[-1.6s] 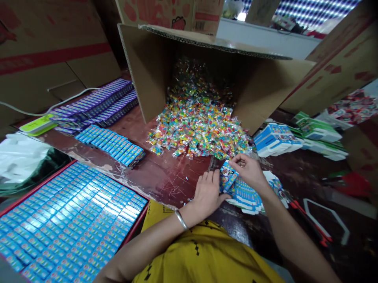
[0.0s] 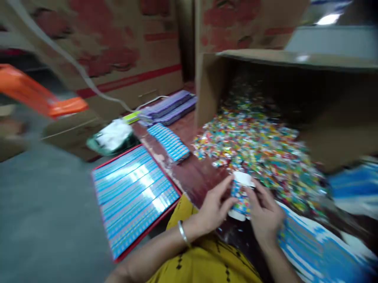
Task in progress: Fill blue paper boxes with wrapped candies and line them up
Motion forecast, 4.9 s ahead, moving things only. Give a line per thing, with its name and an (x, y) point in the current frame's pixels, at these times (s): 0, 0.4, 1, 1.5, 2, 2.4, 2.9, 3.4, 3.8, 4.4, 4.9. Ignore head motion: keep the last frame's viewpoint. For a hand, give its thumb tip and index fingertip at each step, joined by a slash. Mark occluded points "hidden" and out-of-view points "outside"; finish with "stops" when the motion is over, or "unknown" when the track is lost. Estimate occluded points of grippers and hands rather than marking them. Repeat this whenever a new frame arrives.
blue paper candy box: (241, 197) (232, 203) (224, 207) (227, 203) (230, 207) (224, 196) (215, 185) (219, 180) (222, 183) (224, 192) (224, 194)
left hand: (238, 201)/(235, 176) (233, 207)/(230, 183) (226, 202)/(222, 183) (226, 201)/(227, 183) (231, 204)/(232, 185) (225, 192)/(222, 181) (216, 190)/(213, 179) (216, 185)/(219, 178) (224, 191)/(219, 172) (226, 193)/(219, 179) (225, 195)/(220, 177)

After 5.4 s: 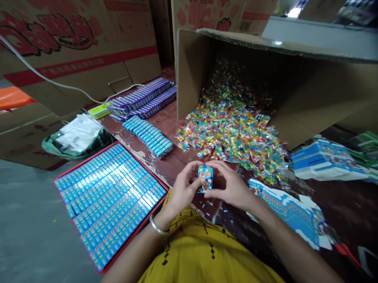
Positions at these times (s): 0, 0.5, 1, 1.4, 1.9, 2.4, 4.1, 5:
blue paper candy box: (205, 178) (179, 156) (168, 152) stops
blue paper candy box: (258, 198) (258, 198) (258, 198) (268, 197) (278, 202) (262, 182) (172, 206) (186, 202)
left hand: (208, 179)/(205, 165) (180, 160)/(178, 159) (237, 201)/(227, 180) (247, 211)/(245, 190) (248, 209)/(245, 187) (239, 190)/(238, 172) (216, 184)/(208, 170) (212, 188)/(206, 173)
right hand: (207, 187)/(205, 167) (207, 183)/(212, 154) (256, 179)/(256, 182) (255, 184)/(255, 182) (256, 183)/(256, 185) (246, 179)/(236, 167) (222, 178)/(226, 170) (218, 176)/(220, 174)

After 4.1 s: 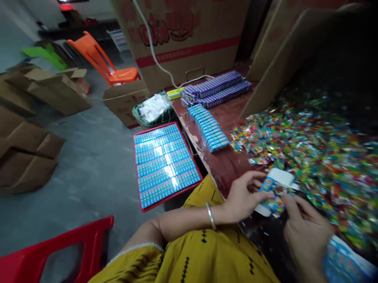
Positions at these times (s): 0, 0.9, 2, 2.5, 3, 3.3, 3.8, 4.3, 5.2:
blue paper candy box: (273, 193) (266, 202) (264, 196) (263, 194) (236, 176) (236, 175) (236, 174) (254, 182) (261, 191)
left hand: (277, 197)/(267, 179) (268, 199)/(265, 180) (262, 195)/(270, 183) (263, 190)/(264, 178) (239, 183)/(235, 173) (241, 184)/(236, 172) (240, 177)/(237, 171) (254, 186)/(254, 179) (263, 192)/(256, 177)
right hand: (282, 195)/(287, 189) (279, 190)/(282, 190) (262, 204)/(269, 184) (254, 205)/(265, 180) (256, 163)/(252, 160) (262, 160)/(259, 158) (262, 161)/(258, 155) (269, 168)/(265, 166) (268, 180)/(270, 181)

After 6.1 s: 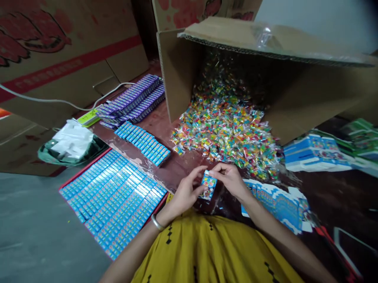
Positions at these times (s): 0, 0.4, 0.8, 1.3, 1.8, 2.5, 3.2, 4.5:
blue paper candy box: (208, 185) (211, 175) (221, 174) (174, 164) (172, 162) (169, 161) stops
blue paper candy box: (247, 195) (247, 195) (247, 195) (247, 195) (247, 195) (247, 195) (233, 185) (225, 183)
fanned stack of flat blue boxes: (276, 204) (276, 204) (276, 204) (276, 204) (276, 204) (273, 204) (261, 201) (271, 204)
left hand: (207, 188)/(208, 169) (212, 175)/(211, 165) (224, 173)/(222, 164) (173, 168)/(173, 164) (192, 169)/(184, 161) (244, 208)/(239, 192) (235, 207)/(240, 189) (219, 198)/(224, 190)
right hand: (211, 173)/(213, 176) (212, 181)/(213, 166) (217, 184)/(225, 162) (228, 194)/(224, 182) (270, 199)/(263, 192) (262, 192)/(272, 178) (267, 200)/(291, 199) (228, 170)/(229, 171)

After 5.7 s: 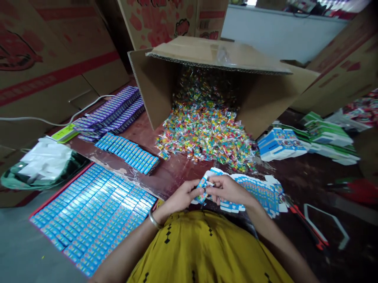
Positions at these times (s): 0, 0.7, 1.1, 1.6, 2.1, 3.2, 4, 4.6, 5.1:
blue paper candy box: (204, 187) (206, 179) (208, 184) (204, 187) (200, 188) (185, 170) (192, 170) (197, 180) (197, 182)
left hand: (207, 191)/(212, 188) (203, 180)/(199, 165) (205, 182)/(204, 172) (202, 183)/(198, 175) (199, 185)/(200, 171) (183, 177)/(183, 173) (195, 177)/(192, 168) (197, 180)/(196, 172) (197, 180)/(190, 174)
right hand: (209, 187)/(208, 189) (208, 171)/(208, 164) (209, 174)/(208, 173) (203, 174)/(206, 175) (203, 173)/(205, 178) (202, 153)/(200, 156) (206, 160)/(203, 155) (200, 171)/(198, 172) (196, 172)/(199, 172)

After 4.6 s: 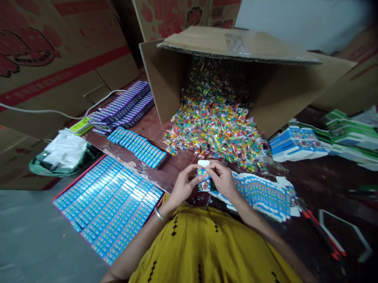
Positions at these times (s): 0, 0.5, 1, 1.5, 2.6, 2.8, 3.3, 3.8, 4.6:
blue paper candy box: (204, 177) (204, 179) (202, 182) (184, 168) (166, 163) stops
blue paper candy box: hidden hidden hidden hidden (220, 177) (219, 174) (214, 188) (211, 171) (211, 184)
left hand: (205, 177)/(204, 170) (204, 177)/(198, 170) (201, 177)/(201, 168) (184, 167)/(182, 163) (225, 194)/(214, 172) (225, 188)/(217, 168) (214, 196)/(217, 191) (212, 171)/(209, 165) (209, 180)/(205, 172)
right hand: (208, 169)/(206, 170) (204, 169)/(207, 169) (204, 172)/(204, 171) (201, 184)/(204, 158) (224, 169)/(226, 170) (224, 168)/(225, 167) (217, 193)/(219, 194) (217, 169)/(217, 175) (213, 171)/(216, 172)

